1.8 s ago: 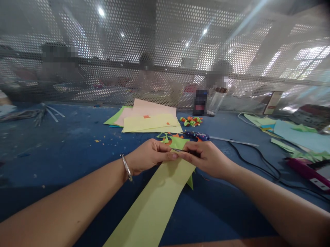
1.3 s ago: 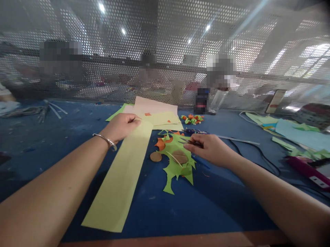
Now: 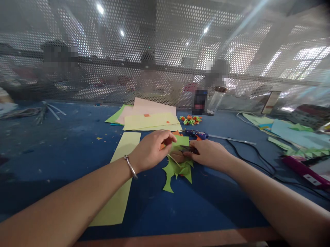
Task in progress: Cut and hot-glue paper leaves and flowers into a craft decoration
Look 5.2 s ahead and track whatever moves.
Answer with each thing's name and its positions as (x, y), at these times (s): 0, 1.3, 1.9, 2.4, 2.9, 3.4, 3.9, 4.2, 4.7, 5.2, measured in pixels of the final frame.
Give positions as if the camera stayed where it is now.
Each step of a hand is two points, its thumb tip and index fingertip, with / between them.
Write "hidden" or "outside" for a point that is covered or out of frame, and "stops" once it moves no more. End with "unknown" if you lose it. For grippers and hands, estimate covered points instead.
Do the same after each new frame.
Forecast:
dark red thread snips: (190, 149) (189, 151) hidden hidden hidden hidden hidden hidden hidden (198, 159)
thin yellow paper sliver: (174, 159) (173, 138) (175, 138) (178, 143) (177, 144) (178, 145) (180, 146) (180, 147) (180, 146) (175, 145)
left hand: (171, 147)/(176, 146) (174, 142)/(173, 140) (178, 140)/(174, 139) (183, 144)/(176, 143) (185, 150)/(180, 152) (184, 152)/(183, 155) (189, 154)/(184, 158) (186, 156)/(183, 158) (184, 154)/(181, 159) (185, 152)/(179, 140)
right hand: (187, 152)/(195, 153) (188, 153)/(196, 154) (182, 153)/(176, 150) (182, 148)/(180, 149) (180, 147)/(180, 147) (179, 146)/(181, 147) (180, 146)/(183, 144) (179, 146)/(183, 143) (179, 146)/(184, 142) (185, 141)/(188, 138)

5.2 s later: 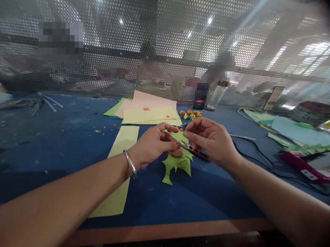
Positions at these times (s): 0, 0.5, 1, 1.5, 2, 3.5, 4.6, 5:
thin yellow paper sliver: (174, 138) (167, 128) (156, 123) (168, 132) (171, 145) (177, 145) (174, 143) (172, 145)
jagged green paper scrap: (177, 160) (177, 160) (177, 160) (177, 160) (186, 152) (183, 153) stops
left hand: (184, 145)/(178, 133) (172, 131)/(165, 127) (164, 125)/(156, 122) (173, 137)/(168, 131) (177, 156)/(175, 148) (184, 137)/(179, 143) (178, 140)/(177, 143) (178, 141)/(176, 145)
right hand: (185, 133)/(188, 131) (195, 151)/(198, 152) (202, 137)/(205, 140) (198, 152)/(199, 153) (201, 144)/(197, 145) (184, 143)/(181, 147) (184, 143)/(180, 146) (183, 144)/(182, 148)

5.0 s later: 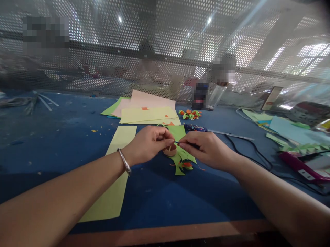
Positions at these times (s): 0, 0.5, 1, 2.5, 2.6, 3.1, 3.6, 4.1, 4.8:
left hand: (177, 142)/(174, 146) (175, 141)/(176, 135) (175, 141)/(175, 137) (174, 144)/(173, 146) (175, 143)/(174, 144) (175, 145)/(175, 142) (175, 136)/(176, 138) (177, 144)/(175, 141) (172, 148)/(174, 145)

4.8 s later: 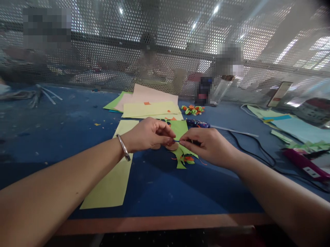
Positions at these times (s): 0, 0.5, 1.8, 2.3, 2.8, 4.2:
thin yellow paper sliver: (173, 140) (173, 140) (165, 130) (167, 129) (169, 134) (165, 139)
thin blue stick tool: (186, 141) (185, 142) (189, 135) (184, 134) (191, 150) (188, 148)
left hand: (174, 142)/(175, 139) (174, 143)/(175, 139) (169, 137)/(166, 124) (171, 134)/(166, 119) (174, 138)/(171, 122) (175, 140)/(173, 139)
right hand: (182, 142)/(180, 145) (182, 143)/(181, 145) (190, 136)/(192, 140) (187, 136)/(187, 141) (185, 137)/(184, 139) (189, 160)/(190, 157)

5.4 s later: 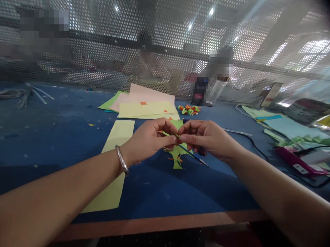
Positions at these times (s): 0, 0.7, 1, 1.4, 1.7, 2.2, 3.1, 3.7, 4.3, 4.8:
orange and green paper flower: (178, 137) (180, 137) (181, 137) (180, 137) (177, 138) (175, 140) (173, 159) (172, 156) (173, 155) (174, 143)
left hand: (180, 139)/(179, 134) (182, 142)/(178, 135) (179, 142)/(179, 136) (177, 139)/(176, 135) (176, 141)/(175, 137) (173, 135)/(173, 133) (176, 149)/(177, 146) (175, 148)/(176, 145) (177, 140)/(177, 140) (176, 131)/(173, 129)
right hand: (178, 138)/(179, 137) (184, 138)/(180, 138) (187, 138)/(182, 140) (186, 138)/(181, 140) (183, 141)/(178, 140) (183, 142)/(177, 142) (179, 157)/(175, 156) (179, 156)/(173, 154) (179, 156)/(170, 153) (181, 145)/(175, 140)

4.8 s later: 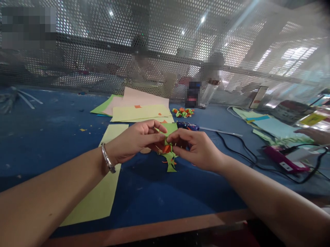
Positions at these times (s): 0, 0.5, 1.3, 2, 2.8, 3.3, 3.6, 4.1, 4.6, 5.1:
left hand: (168, 135)/(166, 133) (168, 140)/(166, 133) (171, 144)/(167, 135) (168, 146)/(167, 133) (168, 144)/(166, 135) (163, 145)/(166, 144) (163, 144)/(165, 146) (166, 147)/(167, 144) (166, 148)/(167, 144) (162, 145)/(166, 143)

